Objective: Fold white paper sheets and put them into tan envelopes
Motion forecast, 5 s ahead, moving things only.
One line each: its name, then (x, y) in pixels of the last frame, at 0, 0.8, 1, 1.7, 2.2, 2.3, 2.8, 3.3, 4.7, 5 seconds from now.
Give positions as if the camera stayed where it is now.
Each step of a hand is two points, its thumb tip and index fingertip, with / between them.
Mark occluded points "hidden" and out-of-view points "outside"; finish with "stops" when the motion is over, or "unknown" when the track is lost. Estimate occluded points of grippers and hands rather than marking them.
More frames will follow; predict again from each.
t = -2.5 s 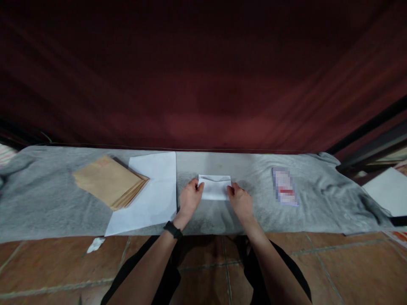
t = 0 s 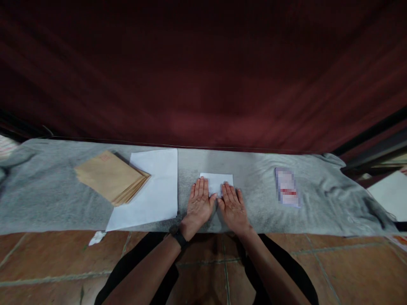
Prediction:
left hand: (213, 195)/(206, 181) (219, 199)/(221, 184) (218, 196)/(220, 182) (211, 188)/(206, 176) (207, 188)/(204, 175) (207, 188)/(204, 175) (214, 192)/(212, 179) (219, 206)/(213, 187) (219, 202)/(217, 187) (219, 196)/(216, 183)
right hand: (221, 201)/(221, 187) (221, 195)/(221, 182) (218, 193)/(218, 182) (226, 190)/(227, 179) (228, 192)/(229, 179) (220, 196)/(221, 183) (222, 202)/(222, 188) (227, 202)/(229, 187) (223, 207)/(224, 191) (224, 204)/(224, 191)

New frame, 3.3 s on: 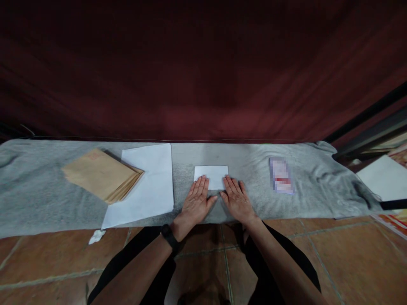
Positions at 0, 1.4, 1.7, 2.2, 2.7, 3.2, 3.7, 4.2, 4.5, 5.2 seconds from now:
white paper sheet: (211, 178) (211, 178) (211, 177) (211, 176) (211, 177) (212, 178) (230, 166) (213, 184) (213, 183) (210, 182)
left hand: (215, 198)/(208, 180) (214, 194)/(213, 180) (214, 189)/(211, 176) (211, 184)/(212, 172) (209, 181)/(206, 168) (209, 181)/(204, 169) (221, 180)/(218, 166) (205, 182)/(207, 178) (198, 181)/(197, 173) (216, 192)/(213, 178)
right hand: (223, 194)/(224, 179) (218, 199)/(220, 183) (220, 195)/(219, 183) (216, 182)/(214, 175) (219, 179)/(221, 170) (227, 178)/(227, 176) (239, 173)/(236, 170) (219, 184)/(213, 180) (214, 192)/(209, 184) (218, 194)/(215, 183)

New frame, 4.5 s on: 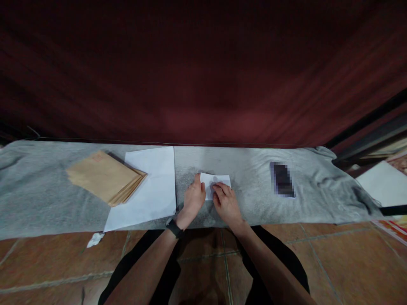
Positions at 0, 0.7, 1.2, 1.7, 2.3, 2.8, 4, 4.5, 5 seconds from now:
tan envelope: (102, 175) (102, 175) (102, 175) (102, 175) (102, 175) (102, 175) (96, 174) (69, 187) (190, 169)
left hand: (200, 184)/(199, 176) (219, 195)/(215, 182) (221, 211)/(210, 189) (220, 211)/(207, 189) (217, 210)/(207, 190) (213, 207)/(204, 189) (124, 179)/(89, 180) (88, 198)/(77, 203) (206, 190)/(200, 187)
right hand: (216, 195)/(211, 188) (220, 198)/(217, 186) (221, 199)/(221, 185) (222, 201)/(222, 185) (222, 207)/(222, 190) (226, 206)/(227, 189) (214, 195)/(214, 183) (215, 195)/(214, 184) (213, 185)/(209, 179)

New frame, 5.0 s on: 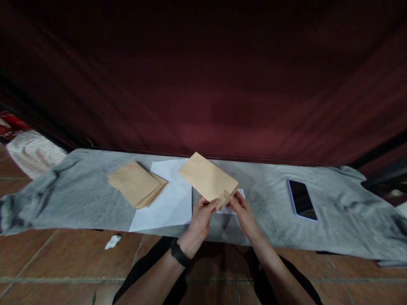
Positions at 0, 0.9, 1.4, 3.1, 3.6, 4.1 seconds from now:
tan envelope: (209, 179) (212, 185) (205, 197) (214, 213) (210, 208) (188, 200)
left hand: (222, 199)/(217, 197) (222, 204)/(217, 204) (225, 217)/(224, 189) (219, 226)/(233, 204) (217, 223)/(228, 197) (197, 211)/(201, 182)
right hand: (229, 196)/(225, 190) (228, 200)/(225, 199) (233, 201)/(228, 198) (233, 225)/(230, 219) (244, 216)/(239, 216) (232, 205)/(242, 199)

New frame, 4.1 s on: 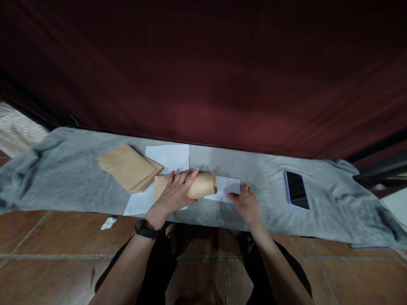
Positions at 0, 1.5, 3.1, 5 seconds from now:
white paper sheet: (223, 190) (233, 184) hidden hidden
tan envelope: (185, 187) (191, 185) (223, 168) (225, 179)
left hand: (194, 198)/(198, 169) (199, 198)/(203, 169) (215, 181)/(203, 164) (214, 196)/(210, 181)
right hand: (229, 194)/(239, 187) (243, 185)/(240, 187) (241, 188)/(240, 185) (228, 201)/(225, 187)

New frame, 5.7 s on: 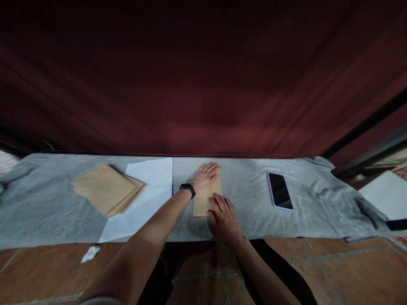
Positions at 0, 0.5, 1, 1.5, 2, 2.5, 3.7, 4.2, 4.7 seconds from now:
left hand: (217, 176)/(219, 168) (217, 204)/(221, 192) (210, 232)/(216, 215) (204, 215)/(209, 214) (203, 219)/(210, 215) (206, 233)/(209, 213) (219, 244)/(217, 218) stops
right hand: (211, 212)/(209, 199) (225, 209)/(215, 203) (224, 210)/(216, 205) (220, 215)/(217, 211) (215, 222)/(207, 214) (210, 232)/(208, 214) (220, 226)/(215, 212) (210, 212)/(205, 202) (205, 185)/(203, 176)

